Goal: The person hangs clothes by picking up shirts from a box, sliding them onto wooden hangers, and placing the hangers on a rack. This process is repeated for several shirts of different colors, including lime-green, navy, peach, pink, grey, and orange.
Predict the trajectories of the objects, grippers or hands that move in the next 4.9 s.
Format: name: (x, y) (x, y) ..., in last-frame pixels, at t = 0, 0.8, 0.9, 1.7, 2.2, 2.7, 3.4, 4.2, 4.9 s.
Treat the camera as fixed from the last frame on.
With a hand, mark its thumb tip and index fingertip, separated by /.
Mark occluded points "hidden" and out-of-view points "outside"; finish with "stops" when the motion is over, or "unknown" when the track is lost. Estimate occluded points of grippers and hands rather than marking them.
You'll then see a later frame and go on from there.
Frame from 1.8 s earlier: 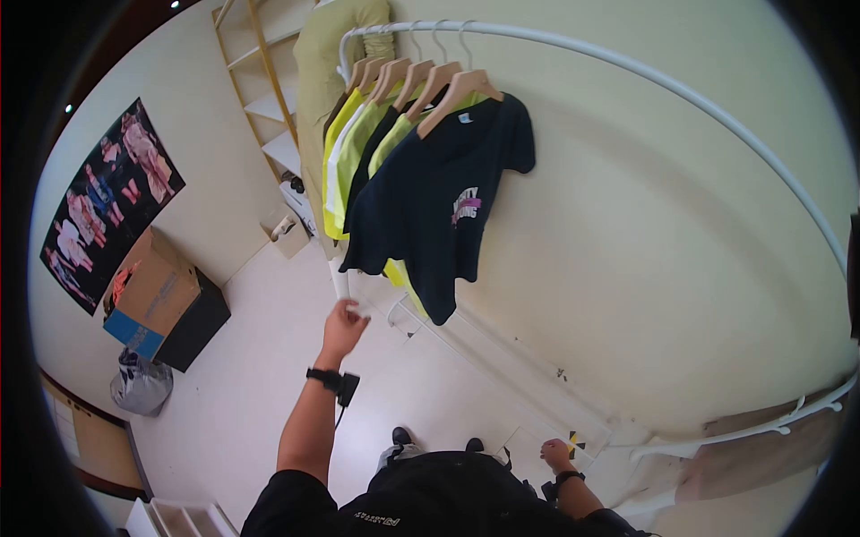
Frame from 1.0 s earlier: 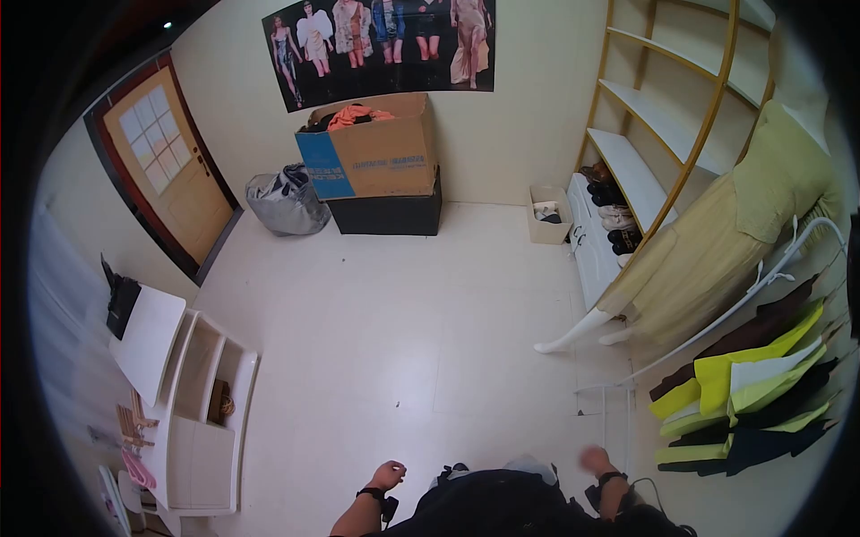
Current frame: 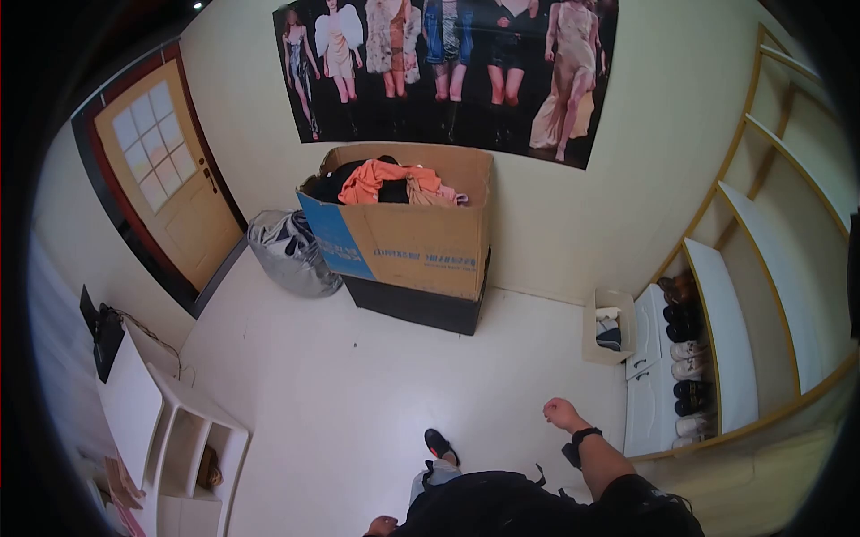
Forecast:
peach T-shirt with lime patch: (427, 196) (427, 196) (423, 192) (379, 191) (343, 211) (259, 258) (186, 394) (138, 459) (134, 515)
left hand: (398, 517)/(398, 520) (351, 430)/(350, 431) (355, 434)/(352, 437) (356, 197)/(357, 201) (313, 212)/(315, 216) (241, 267)/(244, 260) (204, 439)/(203, 436) (142, 508)/(142, 508) (138, 526)/(138, 527)
right hand: (545, 411)/(544, 411) (445, 186)/(446, 181) (433, 192)/(434, 190) (374, 194)/(376, 197) (369, 214)/(364, 216) (242, 254)/(226, 251) (144, 345)/(142, 350) (128, 427)/(129, 429) (141, 486)/(143, 489)

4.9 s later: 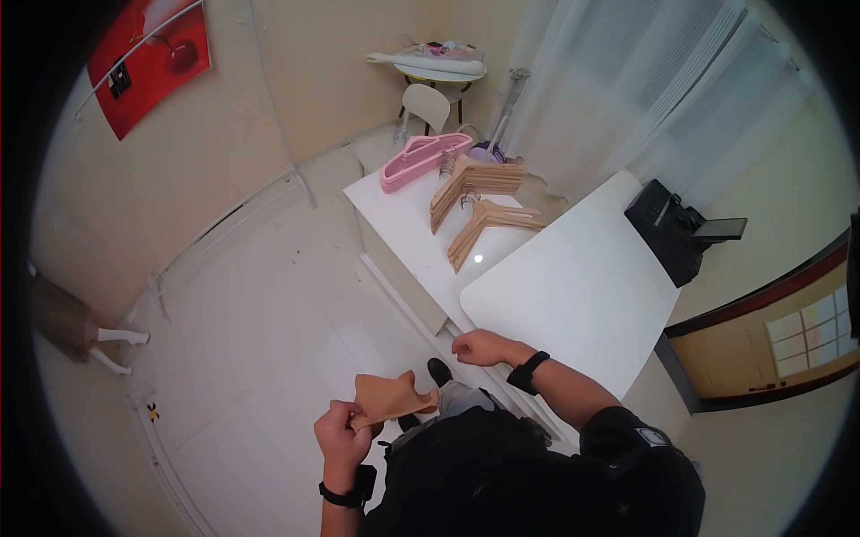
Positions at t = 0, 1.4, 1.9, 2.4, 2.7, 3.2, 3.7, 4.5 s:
peach T-shirt with lime patch: (390, 399) (354, 308) (265, 389) (213, 474) (172, 464) (132, 436) (120, 451) (128, 509)
wooden hanger: (484, 213) (484, 194) (316, 228) (124, 435) (129, 421) (132, 369) (110, 412) (91, 463)
left hand: (360, 414)/(359, 413) (302, 330)/(303, 325) (214, 376)/(213, 372) (157, 429)/(155, 422) (124, 429)/(125, 426) (102, 451)/(104, 453) (103, 458)/(104, 459) unknown
right hand: (463, 357)/(459, 351) (490, 196)/(483, 187) (317, 241)/(314, 193) (136, 439)/(108, 410) (136, 425)/(115, 415) (136, 374)/(119, 372) (114, 413)/(104, 418) unknown

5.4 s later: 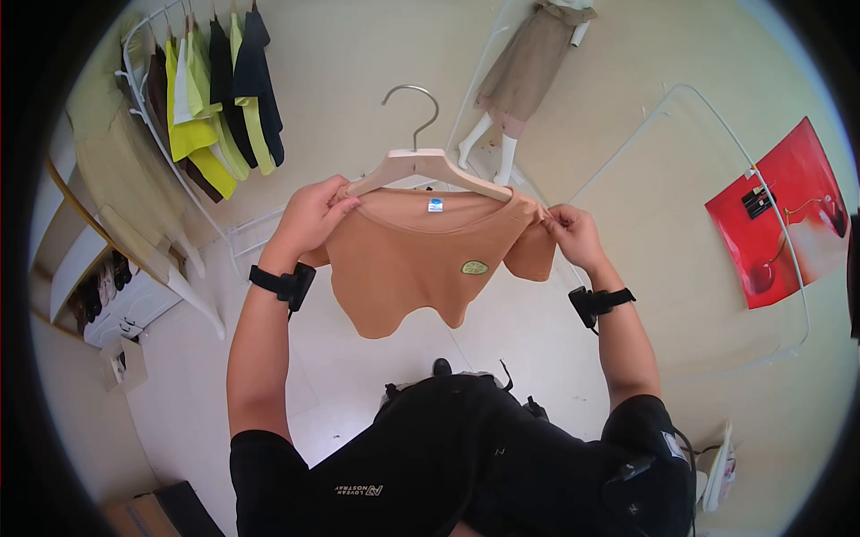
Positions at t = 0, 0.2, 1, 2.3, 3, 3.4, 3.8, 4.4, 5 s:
peach T-shirt with lime patch: (423, 262) (420, 245) (414, 207) (355, 94) (290, 19) (289, 28) (261, 137) stops
wooden hanger: (417, 164) (403, 162) (399, 173) (338, 118) (219, 20) (216, 33) (247, 16) hidden hidden
left hand: (356, 201)/(347, 198) (345, 193)/(336, 187) (395, 189)/(380, 191) (328, 99)/(320, 104) outside/(263, 6) (274, 22)/(262, 16) (338, 271)/(329, 283) (379, 356)/(384, 359) (330, 415)/(340, 415)
right hand: (549, 221)/(544, 217) (555, 197)/(551, 189) (416, 98)/(442, 95) (430, 60)/(427, 55) (384, 90)/(382, 88) (377, 102)/(375, 101) (341, 152)/(340, 154) (307, 227)/(310, 228) (233, 289)/(234, 286)

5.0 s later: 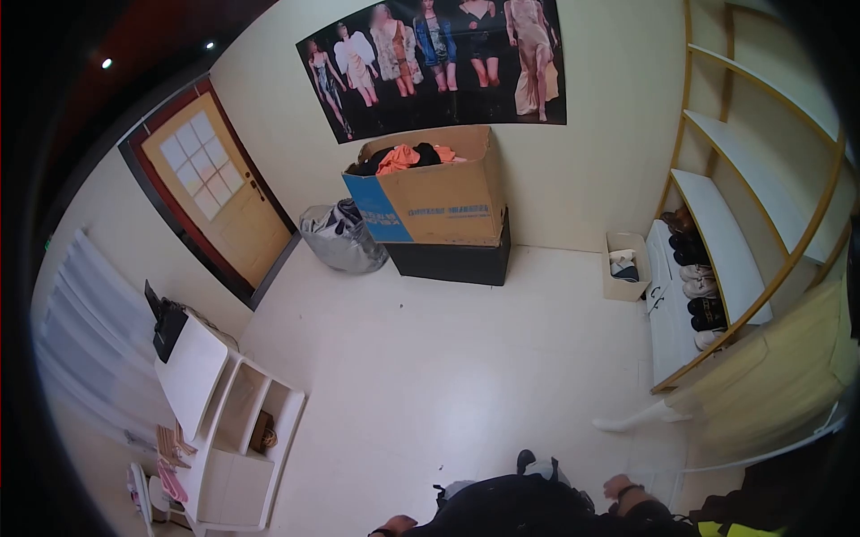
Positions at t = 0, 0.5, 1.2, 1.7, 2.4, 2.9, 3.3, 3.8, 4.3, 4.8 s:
orange T-shirt with chest print: (400, 158) (400, 158) (400, 158) (382, 134) (356, 206) (288, 274) (274, 315) (246, 347) (218, 370) (208, 431)
left hand: (416, 520)/(414, 523) (420, 444)/(418, 446) (376, 358)/(377, 364) (362, 286)/(362, 289) (344, 195)/(346, 198) (266, 274)/(265, 273) (271, 292)/(265, 298) (231, 375)/(227, 375) (196, 378)/(196, 383) (207, 451)/(210, 455)
right hand: (603, 490)/(605, 490) (545, 333)/(545, 336) (413, 165)/(414, 157) (374, 131)/(374, 129) (369, 192)/(361, 200) (314, 229)/(315, 235) (260, 293)/(256, 293) (224, 321)/(224, 321) (213, 357)/(212, 360) (186, 403)/(185, 402)

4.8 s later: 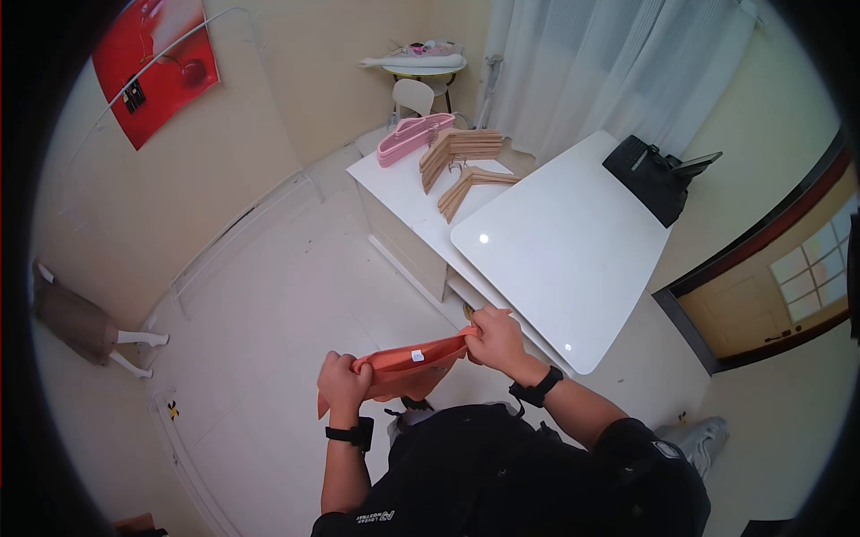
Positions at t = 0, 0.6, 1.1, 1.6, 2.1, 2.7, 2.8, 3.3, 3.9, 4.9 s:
orange T-shirt with chest print: (407, 369) (380, 264) (358, 230) (369, 229) (353, 217) (246, 279) (219, 316) (223, 421) (179, 380) (135, 436)
wooden hanger: (470, 176) (470, 176) (470, 173) (469, 178) (461, 145) (258, 219) (252, 263) (223, 336) (170, 321) (119, 415)
left hand: (363, 363)/(355, 367) (339, 302)/(340, 298) (321, 261)/(319, 259) (328, 268)/(324, 269) (318, 243)/(315, 249) (212, 288)/(214, 304) (178, 326)/(186, 339) (182, 436)/(188, 443) (179, 437)/(178, 440) (131, 462)/(132, 464)
right hand: (474, 331)/(477, 327) (424, 244)/(421, 242) (474, 173)/(470, 165) (474, 174)/(470, 170) (457, 148)/(454, 139) (252, 222)/(252, 220) (241, 272)/(245, 268) (219, 352)/(219, 346) (165, 330)/(167, 329) (116, 379)/(115, 381)

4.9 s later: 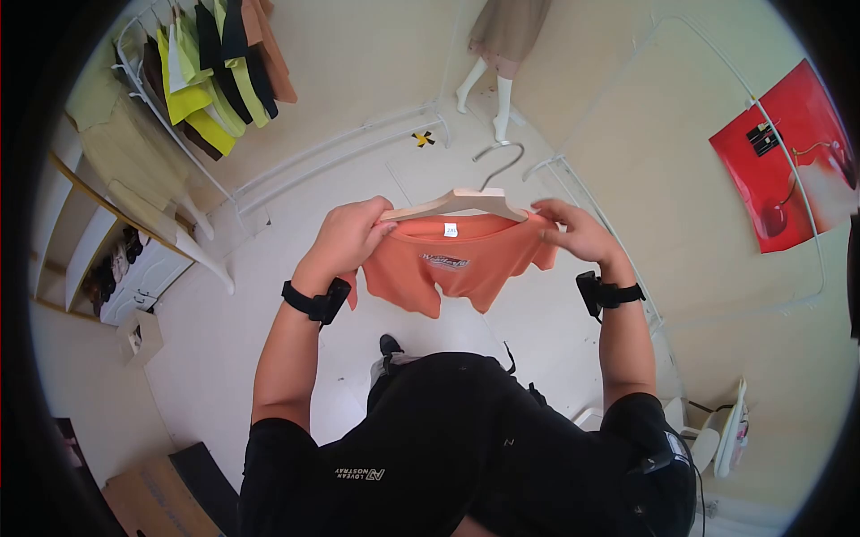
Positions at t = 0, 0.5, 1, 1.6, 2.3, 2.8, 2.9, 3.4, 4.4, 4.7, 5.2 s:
orange T-shirt with chest print: (450, 264) (376, 215) (374, 154) (346, 111) (333, 67) (305, 37) (300, 23) (275, 9) (279, 27) (279, 27) hidden
wooden hanger: (473, 200) (366, 136) (364, 97) (341, 62) (310, 38) outside outside outside hidden hidden hidden
left hand: (391, 222)/(386, 216) (301, 174)/(303, 164) (329, 126)/(333, 123) (342, 94)/(334, 98) (296, 60)/(297, 60) (293, 7)/(288, 10) outside outside (398, 272)/(405, 278) (411, 306)/(415, 304) (293, 350)/(301, 352)
right hand: (541, 230)/(533, 211) (442, 152)/(433, 146) (408, 95)/(399, 94) (344, 40)/(347, 35) (313, 14)/(303, 13) (378, 56)/(376, 56) (385, 66)/(383, 67) (387, 78)/(387, 81) (349, 129)/(353, 130) (305, 162)/(308, 163) (221, 250)/(225, 248)

